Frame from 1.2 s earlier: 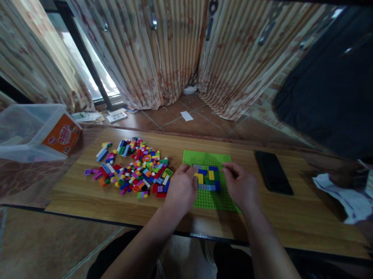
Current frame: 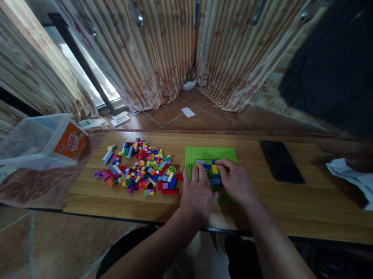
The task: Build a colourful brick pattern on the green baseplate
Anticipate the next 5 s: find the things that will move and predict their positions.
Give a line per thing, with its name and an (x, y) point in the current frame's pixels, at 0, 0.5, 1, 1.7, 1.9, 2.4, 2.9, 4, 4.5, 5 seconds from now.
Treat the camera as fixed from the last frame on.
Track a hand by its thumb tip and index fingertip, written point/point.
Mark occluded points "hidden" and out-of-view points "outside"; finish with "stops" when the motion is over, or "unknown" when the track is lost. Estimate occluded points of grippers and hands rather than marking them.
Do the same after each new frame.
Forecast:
left hand: (217, 190)/(207, 170) (216, 185)/(207, 171) (184, 156)/(186, 160) (129, 146)/(134, 152) (120, 146)/(124, 153) (116, 147)/(117, 153) (120, 147)/(122, 152) (108, 149)/(110, 155) (112, 147)/(112, 153) (117, 145)/(116, 152)
right hand: (220, 166)/(214, 164) (222, 163)/(217, 162) (217, 164)/(212, 162) (173, 196)/(170, 197) (173, 195)/(170, 198) (171, 197)/(165, 196) (172, 197)/(165, 195) (163, 191)/(162, 186) (164, 191)/(162, 189) (161, 191)/(162, 195)

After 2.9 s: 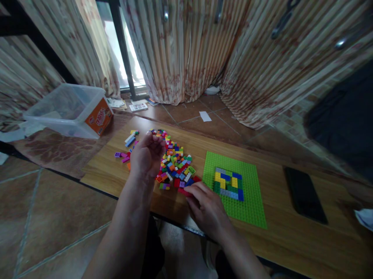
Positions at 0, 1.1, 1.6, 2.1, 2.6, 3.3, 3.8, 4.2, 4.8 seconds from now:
small lilac brick: (182, 184) (181, 184) (181, 186) (186, 181) (192, 176) (215, 174) (230, 179) (228, 180) (228, 182)
left hand: (152, 134)/(155, 139) (141, 133)/(143, 139) (145, 132)/(146, 137) (150, 131)/(150, 138) (188, 145)/(186, 151) (219, 174)/(215, 175) (225, 180)/(224, 184) stops
right hand: (189, 196)/(182, 193) (180, 188)/(179, 183) (181, 188)/(179, 186) (179, 188)/(178, 192) (195, 177)/(191, 176) (214, 177)/(211, 172) (231, 182)/(227, 178) (228, 181)/(226, 179) (239, 176)/(237, 172)

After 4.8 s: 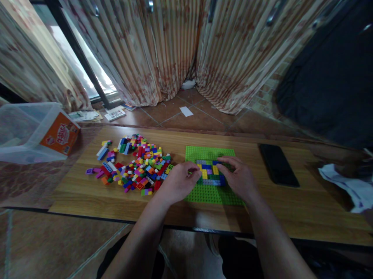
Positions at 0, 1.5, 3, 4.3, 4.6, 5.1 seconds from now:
narrow white brick: hidden hidden hidden (164, 173) (206, 161) (217, 167)
left hand: (201, 173)/(203, 177) (185, 159)/(188, 163) (102, 146)/(105, 147) (113, 144)/(111, 145) (119, 142)/(118, 144) (130, 140)/(131, 143)
right hand: (217, 164)/(216, 161) (234, 154)/(231, 153) (156, 188)/(154, 185) (169, 176)/(167, 176) (209, 162)/(207, 161) (219, 169)/(217, 167)

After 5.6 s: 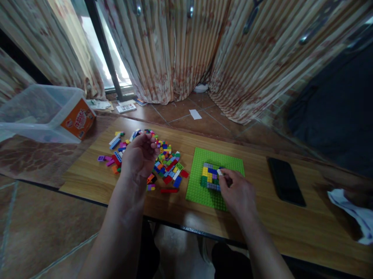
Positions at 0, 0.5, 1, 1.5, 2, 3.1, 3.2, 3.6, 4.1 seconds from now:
right hand: (223, 176)/(219, 172) (216, 176)/(216, 171) (215, 177)/(217, 173) (215, 177)/(217, 173) (213, 176)/(214, 173) (211, 175)/(212, 172) (212, 175)/(213, 172) stops

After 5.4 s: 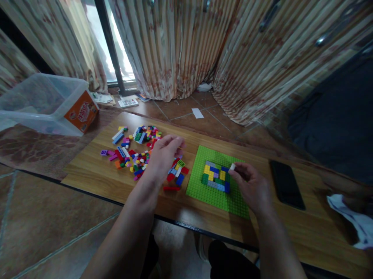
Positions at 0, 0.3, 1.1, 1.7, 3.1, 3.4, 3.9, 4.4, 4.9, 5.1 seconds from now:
narrow white brick: (232, 167) (236, 167) (236, 169) (231, 178) stops
green baseplate: (218, 178) (220, 179) (240, 186) stops
left hand: (183, 139)/(184, 144) (214, 181)/(218, 167) (232, 196)/(232, 183) (237, 200)/(239, 185) (237, 200)/(238, 184) (237, 201)/(239, 185) (240, 180)/(242, 179) (238, 177)/(240, 183) (237, 176)/(237, 178) (236, 176)/(237, 180)
right hand: (230, 170)/(232, 166) (237, 170)/(237, 164) (251, 171)/(244, 168) (245, 181)/(240, 182) (243, 180)/(238, 183) (243, 180)/(238, 183) (247, 183)/(239, 184) (248, 184)/(242, 181) (249, 180)/(246, 178) (248, 181)/(245, 178)

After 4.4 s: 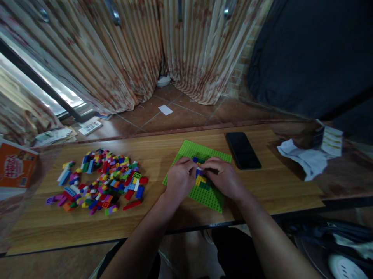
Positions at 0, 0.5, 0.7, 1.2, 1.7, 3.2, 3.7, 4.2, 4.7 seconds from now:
green baseplate: (199, 172) (199, 172) (199, 172) (199, 172) (201, 173) (190, 176) stops
left hand: (194, 167)/(199, 172) (194, 166)/(195, 168) (194, 166)/(196, 170) (193, 166)/(195, 169) (181, 175)/(183, 177) (174, 173)/(177, 171) (174, 174)/(177, 170) (167, 169)/(175, 164) (75, 162)/(84, 160)
right hand: (204, 170)/(198, 170) (204, 166)/(202, 165) (204, 166)/(202, 165) (205, 167)/(201, 166) (207, 160)/(207, 152) (194, 167)/(197, 168) (194, 167)/(197, 168) (169, 174)/(172, 177) (137, 195)/(133, 196)

